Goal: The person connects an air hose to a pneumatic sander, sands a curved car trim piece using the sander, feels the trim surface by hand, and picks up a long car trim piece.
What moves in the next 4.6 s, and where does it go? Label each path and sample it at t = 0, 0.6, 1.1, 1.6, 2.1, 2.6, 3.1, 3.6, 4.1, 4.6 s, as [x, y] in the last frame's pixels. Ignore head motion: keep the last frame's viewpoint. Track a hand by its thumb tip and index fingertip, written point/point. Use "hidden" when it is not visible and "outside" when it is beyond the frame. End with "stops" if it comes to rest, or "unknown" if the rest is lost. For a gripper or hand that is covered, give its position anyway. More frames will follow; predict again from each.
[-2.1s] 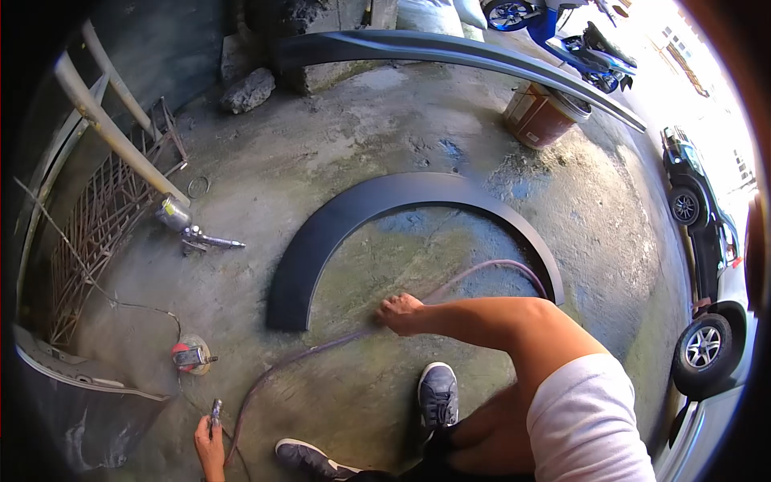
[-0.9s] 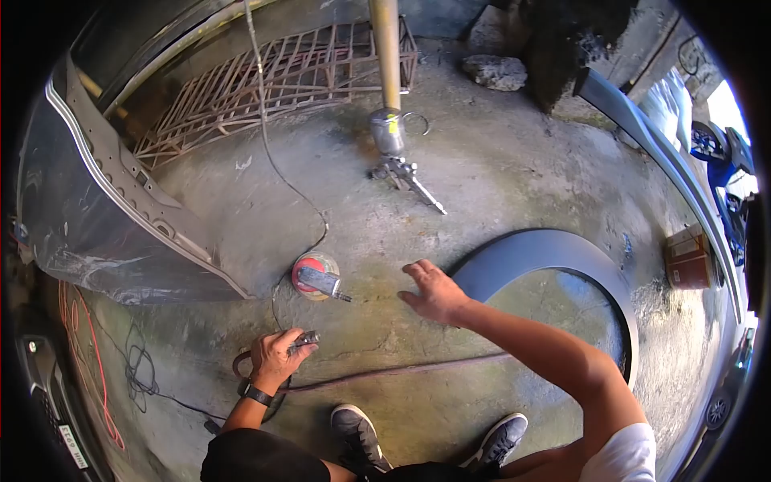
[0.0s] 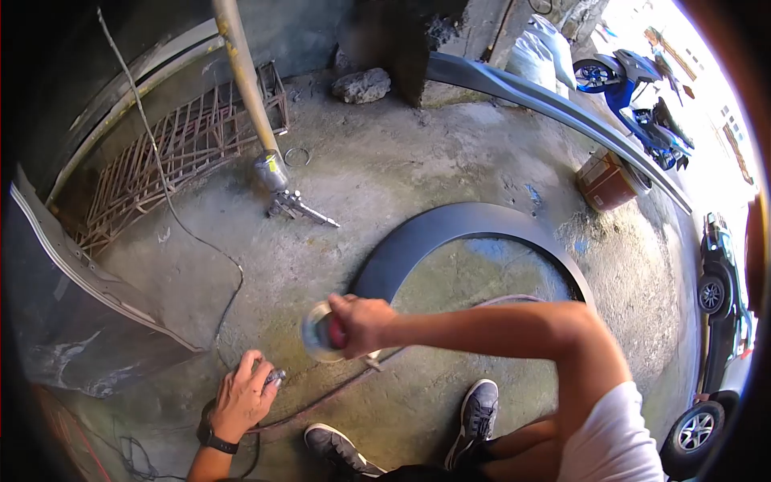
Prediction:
red and silver pneumatic sander: [328, 331] [477, 359] [511, 351] [515, 373] [499, 383] [504, 382] [509, 379] [499, 345] [641, 318] [651, 344]
red air hose: [331, 393] [525, 297] [534, 288] [522, 290] [529, 287] [555, 286] [556, 285] [573, 296] [563, 281] [562, 332]
curved black fender trim: [479, 218] [479, 218] [479, 218] [479, 218] [479, 218] [479, 218] [479, 218] [479, 218] [479, 218] [509, 211]
left hand: [273, 382]/[269, 367] [422, 391]/[412, 383] [460, 375]/[453, 364] [480, 398]/[471, 387] [472, 412]/[459, 404] [459, 406]/[454, 401] [468, 396]/[467, 390] [491, 381]/[478, 379] [408, 304]/[393, 252] [377, 281]/[363, 229]
right hand: [348, 354]/[333, 299] [492, 360]/[483, 353] [515, 355]/[507, 332] [516, 382]/[506, 359] [502, 398]/[494, 368] [503, 405]/[500, 364] [505, 404]/[510, 354] [507, 347]/[506, 342] [633, 323]/[655, 312] [653, 352]/[656, 333]

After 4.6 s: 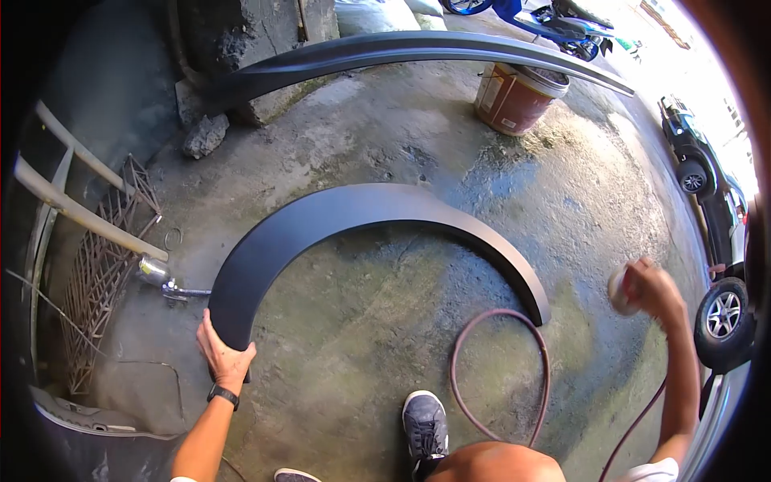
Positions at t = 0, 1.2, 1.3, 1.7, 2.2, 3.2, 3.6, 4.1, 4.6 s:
red and silver pneumatic sander: [625, 289] [506, 375] [481, 378] [440, 411] [435, 406] [434, 435] [432, 444] [433, 441] [438, 378]
red air hose: [494, 312] [518, 449] [514, 445] [533, 367] [520, 367] [539, 377] [559, 384] [557, 382] [516, 458]
curved black fender trim: [361, 204] [374, 281] [372, 277] [372, 277] [372, 277] [376, 265] [489, 356] [471, 294] [365, 291]
left hand: [247, 344]/[204, 310] [276, 406]/[256, 368] [283, 393]/[268, 351] [366, 326]/[363, 285] [363, 308]/[356, 268] [290, 347]/[267, 277] [300, 376]/[298, 340] [299, 345]/[285, 311] [298, 351]/[283, 327]
right hand: [632, 300]/[628, 275] [515, 389]/[514, 354] [495, 395]/[486, 362] [453, 434]/[443, 402] [447, 429]/[439, 390] [446, 453]/[435, 417] [441, 460]/[425, 427] [441, 458]/[427, 423] [443, 394]/[443, 348]

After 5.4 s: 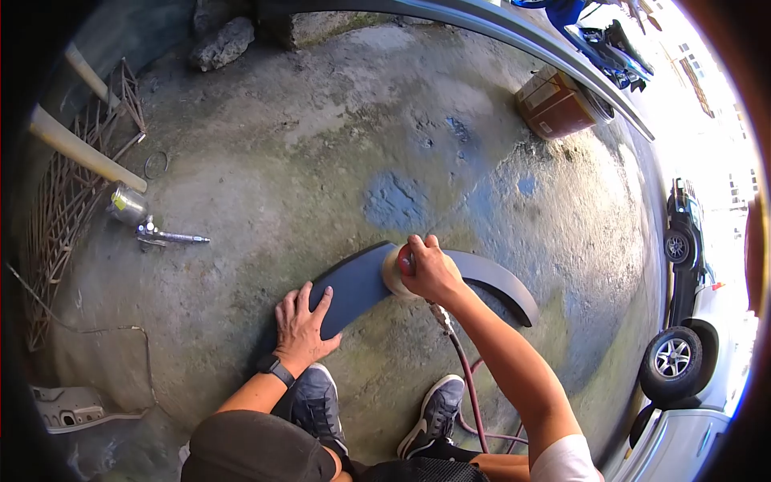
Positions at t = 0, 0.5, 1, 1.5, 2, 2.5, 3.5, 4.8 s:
red and silver pneumatic sander: [401, 268] [401, 270] [395, 275] [389, 271] [384, 276] [378, 279] [391, 264] [393, 284]
right hand: [408, 273]/[412, 243] [408, 275]/[411, 248] [401, 285]/[403, 254] [396, 276]/[398, 250] [391, 280]/[393, 254] [384, 286]/[385, 258] [398, 271]/[398, 241] [401, 293]/[400, 259]

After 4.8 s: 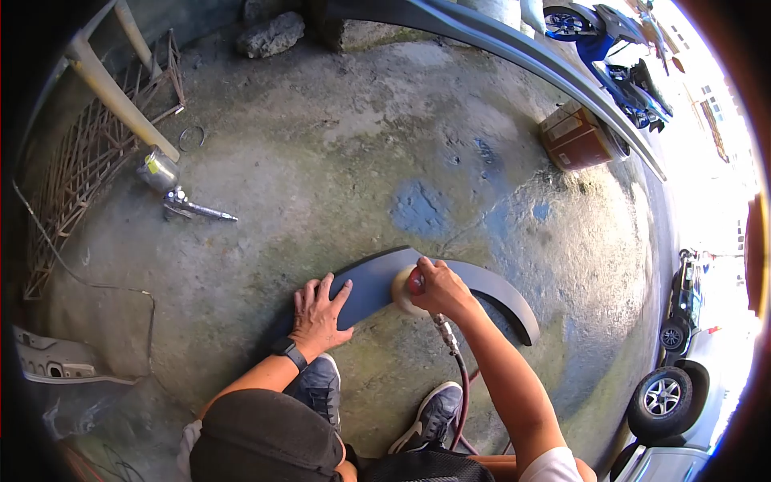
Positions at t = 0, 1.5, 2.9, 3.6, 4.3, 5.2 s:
red and silver pneumatic sander: [411, 286] [404, 268] [392, 279] [401, 268] [419, 267] [393, 275]
right hand: [417, 295]/[420, 264] [411, 272]/[416, 242] [400, 287]/[401, 255] [408, 276]/[410, 247] [426, 270]/[430, 242] [402, 284]/[403, 248]

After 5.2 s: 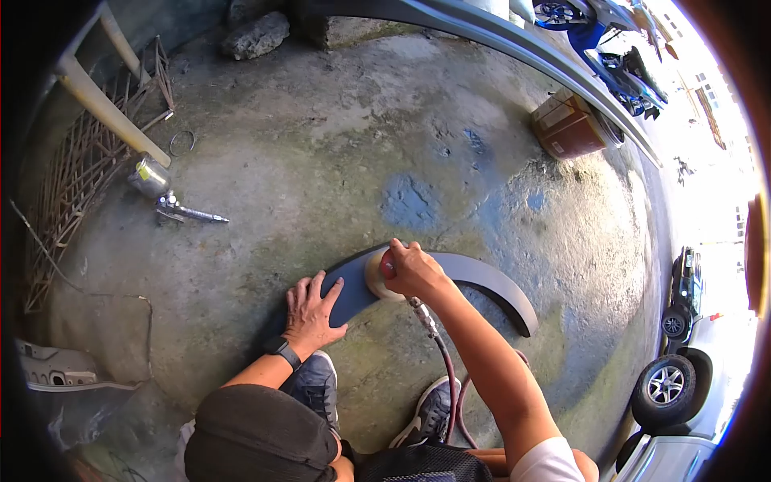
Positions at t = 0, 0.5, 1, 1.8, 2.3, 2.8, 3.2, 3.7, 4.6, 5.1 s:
red and silver pneumatic sander: [384, 270] [389, 271] [395, 267] [410, 263] [396, 266] [383, 265] [374, 269] [367, 273] [425, 256] [361, 269]
right hand: [393, 278]/[393, 243] [395, 277]/[397, 243] [403, 277]/[405, 241] [414, 268]/[419, 237] [403, 272]/[407, 240] [391, 273]/[393, 243] [380, 275]/[383, 245] [374, 276]/[376, 248] [428, 263]/[439, 231] [364, 266]/[373, 247]

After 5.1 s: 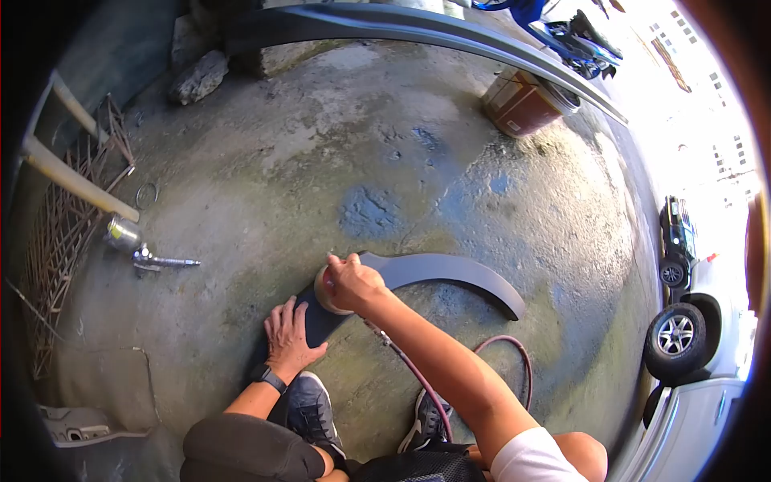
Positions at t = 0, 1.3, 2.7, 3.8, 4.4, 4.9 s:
red and silver pneumatic sander: [328, 287] [409, 272] [368, 276] [350, 283] [343, 285] [338, 291]
red air hose: [430, 389] [460, 381] [444, 383] [438, 386] stops
right hand: [330, 283]/[335, 263] [411, 275]/[416, 253] [374, 283]/[374, 254] [356, 287]/[354, 258] [349, 289]/[350, 263] [345, 292]/[343, 264]

